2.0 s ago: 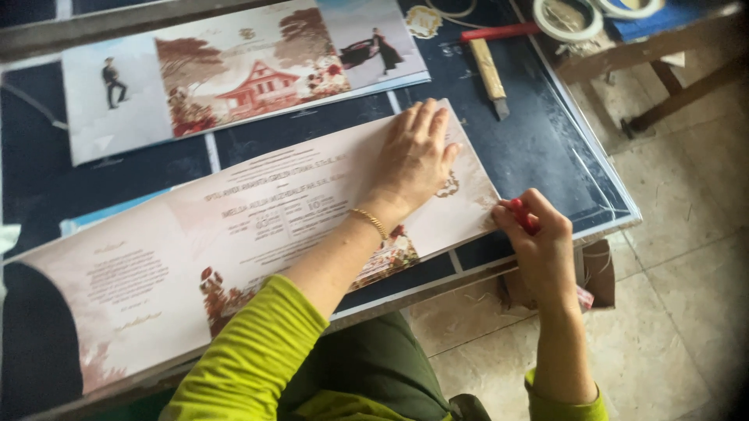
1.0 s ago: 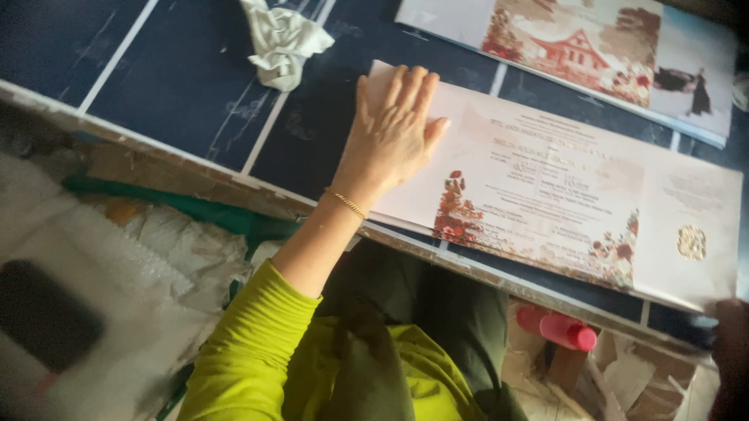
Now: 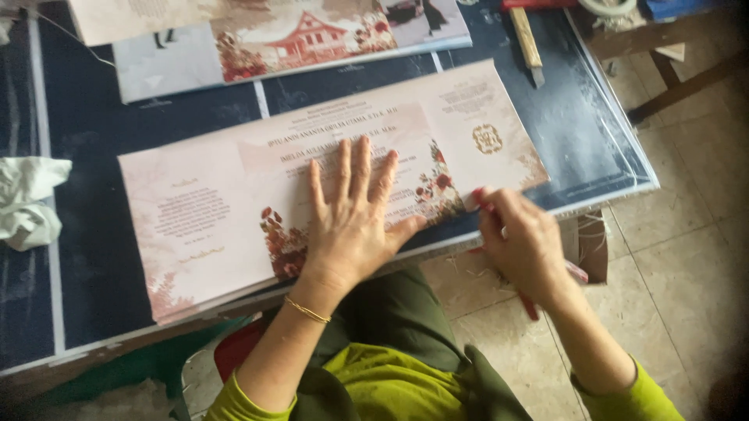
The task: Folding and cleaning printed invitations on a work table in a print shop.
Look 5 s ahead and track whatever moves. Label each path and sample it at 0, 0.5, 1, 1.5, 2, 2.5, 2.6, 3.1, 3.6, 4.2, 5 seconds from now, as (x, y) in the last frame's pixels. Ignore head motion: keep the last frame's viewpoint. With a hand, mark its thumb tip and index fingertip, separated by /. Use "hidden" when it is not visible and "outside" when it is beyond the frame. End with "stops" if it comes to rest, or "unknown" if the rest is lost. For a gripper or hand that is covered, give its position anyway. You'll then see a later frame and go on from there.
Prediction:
open pink trifold invitation: (345, 187) (339, 192) (342, 192) (336, 192) (333, 190) (327, 184) (325, 188) (302, 188) (309, 189) (311, 190) (323, 189)
red creasing stick: (513, 269) (454, 159) (444, 140) (466, 196) (498, 277) (309, 306) (274, 230) (303, 342) (295, 354) (293, 319) (436, 203)
left hand: (426, 224)/(392, 153) (420, 221)/(387, 156) (422, 220)/(389, 155) (421, 221)/(399, 161) (412, 226)/(385, 159) (204, 222)/(139, 186) (201, 225)/(136, 191) (173, 232)/(121, 191) (174, 229)/(130, 189) (134, 239)/(92, 192) (135, 241)/(86, 194)
right hand: (476, 215)/(480, 206) (420, 102)/(429, 105) (405, 83)/(409, 79) (431, 141)/(448, 147) (470, 217)/(477, 229) (276, 246)/(261, 216) (248, 173)/(233, 149) (270, 275)/(265, 262) (266, 284)/(255, 259) (265, 252)/(263, 247) (230, 165)/(223, 147)

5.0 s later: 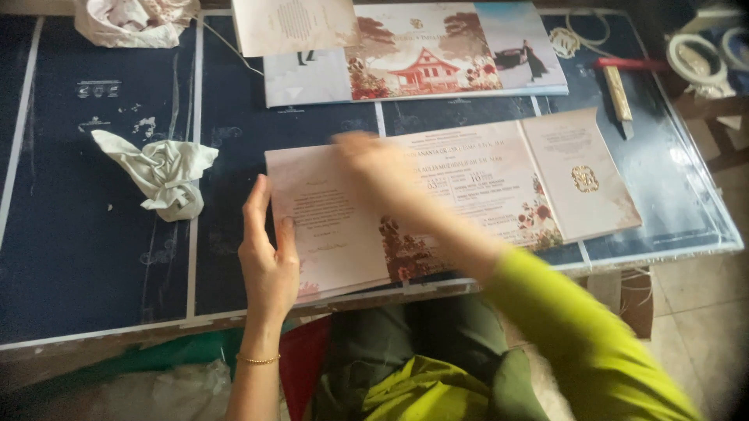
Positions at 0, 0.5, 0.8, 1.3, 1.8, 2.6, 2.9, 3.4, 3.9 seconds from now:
open pink trifold invitation: (456, 199) (453, 200) (453, 200) (441, 201) (445, 198) (448, 200) (452, 202) (451, 198) (457, 207)
red creasing stick: (536, 228) (605, 183) (601, 187) (595, 193) hidden hidden hidden hidden hidden
left hand: (285, 222)/(261, 175) (282, 222)/(260, 179) (283, 222)/(263, 175) (280, 223)/(262, 179) (280, 220)/(267, 181) (276, 222)/(258, 180) (273, 224)/(249, 180) (232, 234)/(193, 199) (302, 227)/(283, 186)
right hand: (344, 169)/(345, 152) (577, 109)/(572, 108) (394, 153)/(385, 165) (587, 111)/(582, 110) (459, 235)/(439, 215) (550, 132)/(543, 123) (494, 171)/(491, 162) (266, 154)/(262, 152) (281, 166)/(283, 164)

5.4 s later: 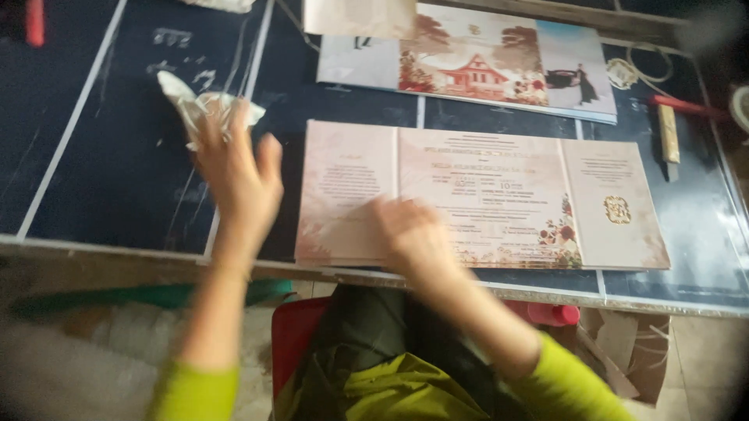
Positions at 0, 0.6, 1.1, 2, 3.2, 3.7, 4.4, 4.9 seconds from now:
open pink trifold invitation: (482, 199) (484, 202) (485, 203) (496, 206) (492, 206) (488, 206) (480, 203) (473, 190)
red creasing stick: hidden hidden (618, 225) hidden (744, 298) (717, 247) (599, 253) (524, 202)
small white wiping cloth: (213, 115) (336, 146) (365, 251) (374, 136) (371, 134) (367, 136) (348, 133) (326, 113)
left hand: (270, 138)/(244, 103) (319, 144)/(318, 152) (349, 256)/(356, 263) (354, 143)/(363, 139) (362, 140)/(366, 124) (362, 143)/(365, 125) (338, 140)/(344, 128) (317, 122)/(323, 112)
right hand: (396, 229)/(378, 201) (519, 203)/(518, 185) (610, 240)/(618, 228) (560, 300)/(558, 232) (683, 262)/(658, 248) (653, 225)/(640, 219) (542, 256)/(530, 249) (481, 200)/(483, 181)

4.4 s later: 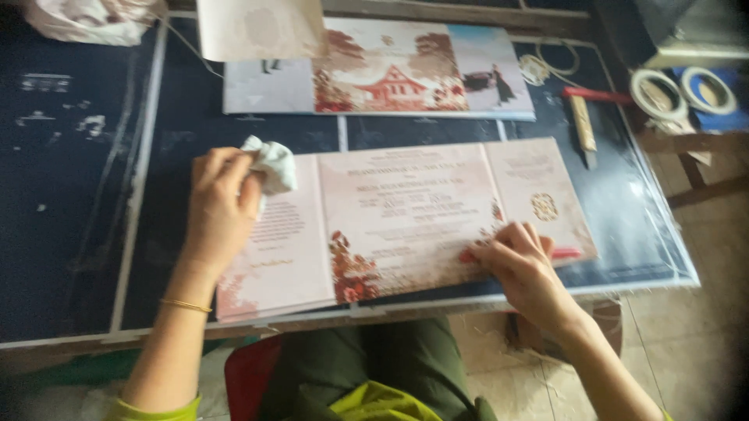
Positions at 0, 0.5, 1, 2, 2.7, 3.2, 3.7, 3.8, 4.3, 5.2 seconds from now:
open pink trifold invitation: (412, 222) (392, 218) (390, 221) (420, 224) stops
red creasing stick: (532, 254) (455, 214) (324, 193) (633, 234) (631, 234) (631, 235) (632, 229) (631, 228) (655, 266) (593, 188)
small white wiping cloth: (269, 165) (238, 148) (201, 148) (124, 153) stops
illustrated cardboard-backed invitation cover: (389, 67) (389, 67) (389, 67) (389, 67) (367, 76) (406, 68) (484, 52) (506, 91) (451, 220) (415, 204)
left hand: (254, 176)/(258, 163) (223, 163)/(229, 150) (186, 164)/(201, 152) (412, 114)/(422, 111) (497, 108)/(497, 116) unknown
right hand: (482, 263)/(470, 258) (414, 217)/(414, 197) (284, 208)/(247, 194) (618, 200)/(622, 195) (612, 197)/(617, 192) (615, 199)/(621, 198) (615, 193)/(621, 194) (617, 193)/(622, 192) (637, 225)/(636, 243) (573, 191)/(591, 208)

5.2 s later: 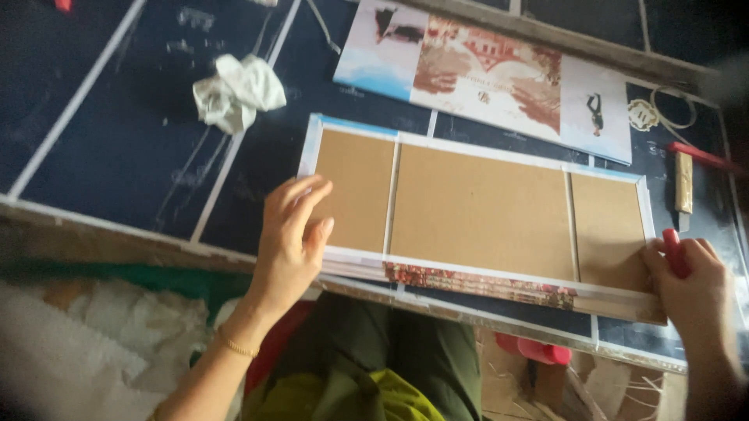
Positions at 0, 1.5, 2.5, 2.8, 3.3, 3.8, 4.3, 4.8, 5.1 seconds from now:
red creasing stick: (676, 255) (678, 337) (589, 248) (484, 125) (478, 133) (463, 244) (469, 251) (620, 244) (660, 196)
illustrated cardboard-backed invitation cover: (482, 214) (447, 221) (477, 225) (482, 218) (472, 216) (474, 218) (478, 218) (479, 224) (481, 224)
left hand: (328, 220)/(332, 193) (627, 288)/(667, 283) (376, 217)/(373, 171) (374, 209)/(367, 166) (371, 208)/(364, 165) (373, 210)/(364, 163) (374, 215)/(390, 180) (372, 211)/(396, 185) (516, 261)/(532, 218)
right hand: (651, 252)/(667, 275) (633, 316)/(651, 323) (544, 253)/(508, 233) (414, 149)/(422, 146) (409, 144)/(415, 143) (407, 256)/(393, 255) (417, 271)/(394, 262) (557, 225)/(538, 210) (577, 186)/(582, 185)

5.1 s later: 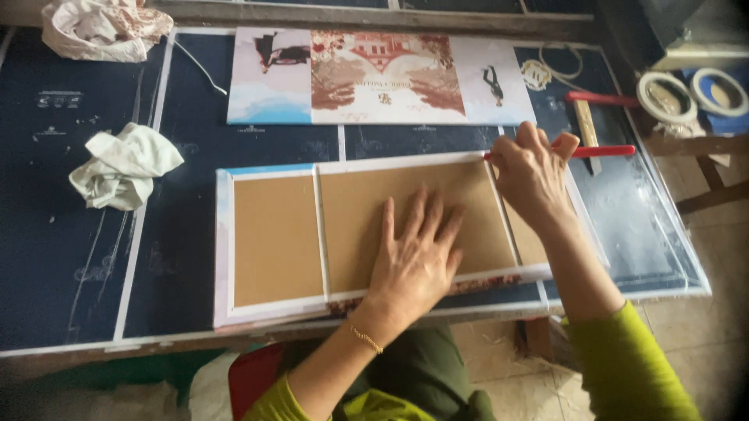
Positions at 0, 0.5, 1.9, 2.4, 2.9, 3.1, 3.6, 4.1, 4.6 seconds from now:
red creasing stick: (564, 152) (563, 156) (587, 241) (585, 237) (578, 234) (576, 232) (594, 264) (605, 266) (620, 246)
illustrated cardboard-backed invitation cover: (412, 228) (414, 226) (423, 233) (417, 246) (418, 236) (417, 234) (417, 228) (416, 232) (429, 217)
pink printed invitation sheet: hidden outside hidden outside (244, 87) (263, 151) (388, 190) (395, 160) (311, 236)
right hand: (493, 162)/(496, 159) (499, 151)/(496, 157) (522, 204)/(523, 205) (523, 208)/(523, 206) (520, 200)/(521, 199) (519, 200)/(521, 197) (537, 213)/(542, 221) (548, 210)/(550, 218) (565, 206)/(577, 207)

